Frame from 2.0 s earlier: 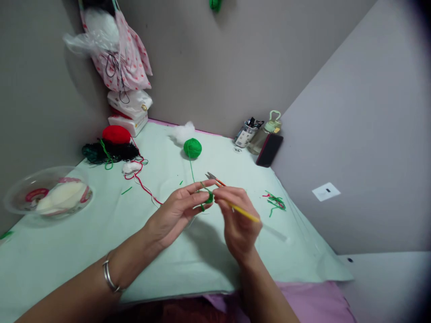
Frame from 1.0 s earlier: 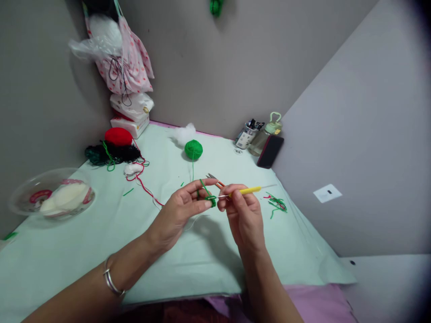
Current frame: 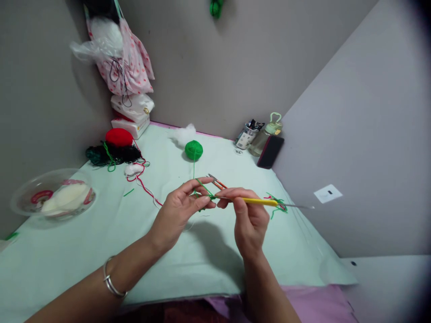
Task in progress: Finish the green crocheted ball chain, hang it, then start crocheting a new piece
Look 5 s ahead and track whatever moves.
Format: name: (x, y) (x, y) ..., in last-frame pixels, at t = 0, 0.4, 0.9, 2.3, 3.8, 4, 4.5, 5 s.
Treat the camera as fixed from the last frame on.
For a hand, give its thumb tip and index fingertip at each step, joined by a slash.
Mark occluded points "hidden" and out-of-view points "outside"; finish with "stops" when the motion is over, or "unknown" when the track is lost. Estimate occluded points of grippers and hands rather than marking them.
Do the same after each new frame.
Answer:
yellow-handled crochet hook: (259, 202) (231, 236) (237, 222) (222, 239) (249, 201) (249, 200) (250, 198) (256, 206)
right hand: (236, 197)/(225, 197) (219, 208)/(210, 202) (219, 204)/(212, 197) (216, 209)/(207, 201) (228, 196)/(220, 193) (230, 195)/(220, 194) (229, 194)/(223, 193) (233, 201)/(223, 199)

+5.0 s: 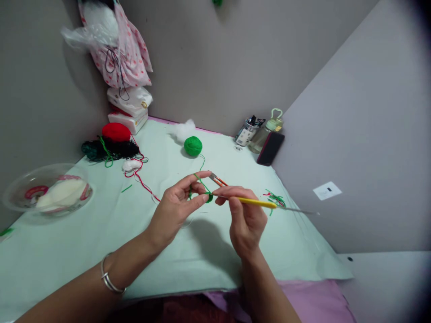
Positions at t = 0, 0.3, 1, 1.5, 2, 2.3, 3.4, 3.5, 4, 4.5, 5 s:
yellow-handled crochet hook: (256, 203) (254, 220) (254, 216) (260, 207) (245, 210) (257, 201) (248, 187) (250, 187) (253, 190) (257, 193) (257, 205)
left hand: (211, 193)/(211, 174) (213, 195)/(209, 170) (210, 194)/(210, 172) (211, 189)/(214, 175) (217, 195)/(216, 176) (210, 186)/(215, 177) (215, 197)/(219, 178) (216, 198)/(218, 177) (214, 195)/(212, 174) stops
right hand: (232, 197)/(222, 195) (227, 205)/(219, 201) (228, 204)/(218, 203) (231, 199)/(222, 194) (219, 199)/(213, 193) (231, 194)/(224, 189) (242, 184)/(232, 190) (239, 186)/(230, 191) (238, 187)/(228, 190) (239, 191)/(227, 193) (234, 197)/(222, 198)

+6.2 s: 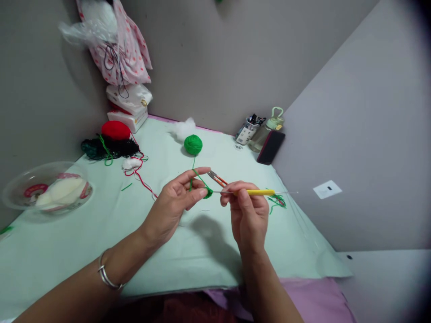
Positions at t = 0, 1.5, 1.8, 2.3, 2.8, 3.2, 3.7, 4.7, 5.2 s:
yellow-handled crochet hook: (257, 193) (249, 187) (255, 187) (223, 233) (258, 195) (247, 197) (252, 187) (247, 189) (242, 189)
left hand: (210, 189)/(210, 170) (215, 194)/(216, 177) (211, 192)/(215, 176) (216, 193)/(215, 172) (209, 189)/(210, 170) (214, 194)/(217, 176) (209, 185)/(212, 175) (215, 196)/(214, 184) (212, 192)/(213, 178)
right hand: (238, 189)/(229, 191) (237, 183)/(229, 188) (241, 185)/(230, 190) (216, 205)/(208, 197) (237, 189)/(227, 190) (227, 191)/(219, 189) (237, 183)/(228, 184) (228, 186)/(220, 186) (223, 184)/(214, 185)

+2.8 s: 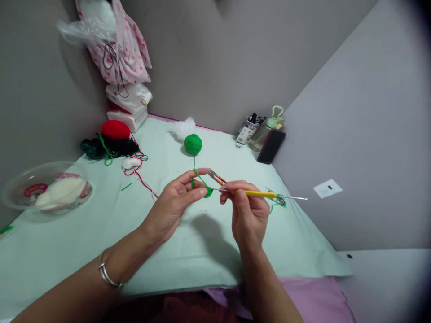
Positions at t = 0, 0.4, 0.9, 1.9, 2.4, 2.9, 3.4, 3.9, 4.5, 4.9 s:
yellow-handled crochet hook: (258, 194) (247, 196) (252, 186) (247, 188) (242, 188) (240, 197) outside (262, 248) (252, 223) (260, 220)
small green crochet piece: (208, 192) (212, 195) (207, 191) (212, 193) (208, 191) (208, 191) (245, 292) (213, 228) (210, 224) (212, 228)
left hand: (209, 188)/(210, 169) (214, 194)/(217, 175) (209, 184)/(212, 175) (215, 195)/(214, 183) (212, 191)/(213, 177) (215, 193)/(214, 176) (246, 278)/(238, 272) (218, 232)/(214, 207) (214, 223)/(213, 203) (211, 222)/(211, 200)
right hand: (237, 188)/(227, 189) (227, 190)/(219, 188) (237, 182)/(228, 183) (228, 185)/(220, 185) (223, 183)/(214, 184) (214, 194)/(212, 191) (255, 303)/(261, 306) (226, 226)/(222, 223) (232, 217)/(225, 214) (245, 216)/(231, 222)

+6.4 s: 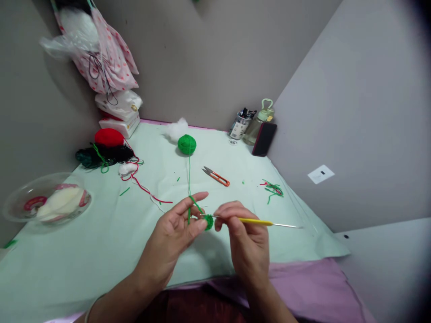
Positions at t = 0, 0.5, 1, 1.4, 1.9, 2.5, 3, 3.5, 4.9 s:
yellow-handled crochet hook: (254, 222) (257, 223) (249, 217) (254, 209) (241, 273) (251, 224) (258, 214) (247, 215) (257, 228)
small green crochet piece: (208, 222) (201, 215) (211, 220) (209, 224) (207, 219) (212, 222) (202, 215) (208, 222) (205, 218)
left hand: (209, 215)/(206, 193) (206, 209)/(209, 196) (214, 217)/(210, 195) (208, 216)/(209, 199) (209, 218)/(207, 197) (212, 220)/(207, 193) (206, 212)/(209, 197) (212, 216)/(211, 200) (208, 213)/(206, 207)
right hand: (231, 216)/(221, 219) (228, 216)/(219, 213) (226, 212)/(217, 212) (238, 209)/(225, 216) (214, 235)/(203, 226) (228, 216)/(219, 216) (233, 210)/(225, 212) (226, 211)/(218, 211) (229, 219)/(221, 217)

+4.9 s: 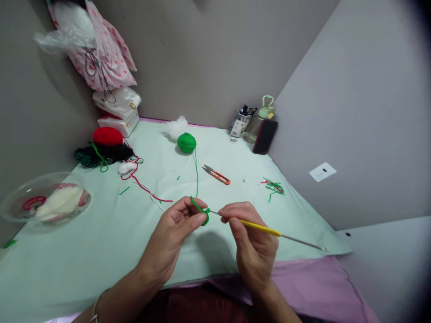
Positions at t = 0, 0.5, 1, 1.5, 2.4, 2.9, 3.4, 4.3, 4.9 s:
yellow-handled crochet hook: (259, 228) (257, 254) (259, 213) (258, 271) (255, 231) (254, 214) (253, 220) (254, 221) (265, 236)
small green crochet piece: (205, 217) (214, 221) (210, 223) (206, 220) (211, 222) (207, 219) (210, 219) (213, 222) (211, 224)
left hand: (209, 212)/(206, 206) (217, 218)/(205, 185) (212, 218)/(207, 190) (203, 217)/(198, 188) (212, 220)/(206, 190) (207, 210)/(207, 194) (213, 217)/(202, 186) (215, 221)/(205, 191) (210, 218)/(205, 191)
right hand: (230, 218)/(222, 216) (222, 227)/(216, 221) (240, 212)/(227, 216) (225, 244)/(211, 233) (226, 220)/(216, 219) (233, 212)/(224, 213) (229, 216)/(220, 214) (229, 216)/(220, 215) (237, 227)/(224, 225)

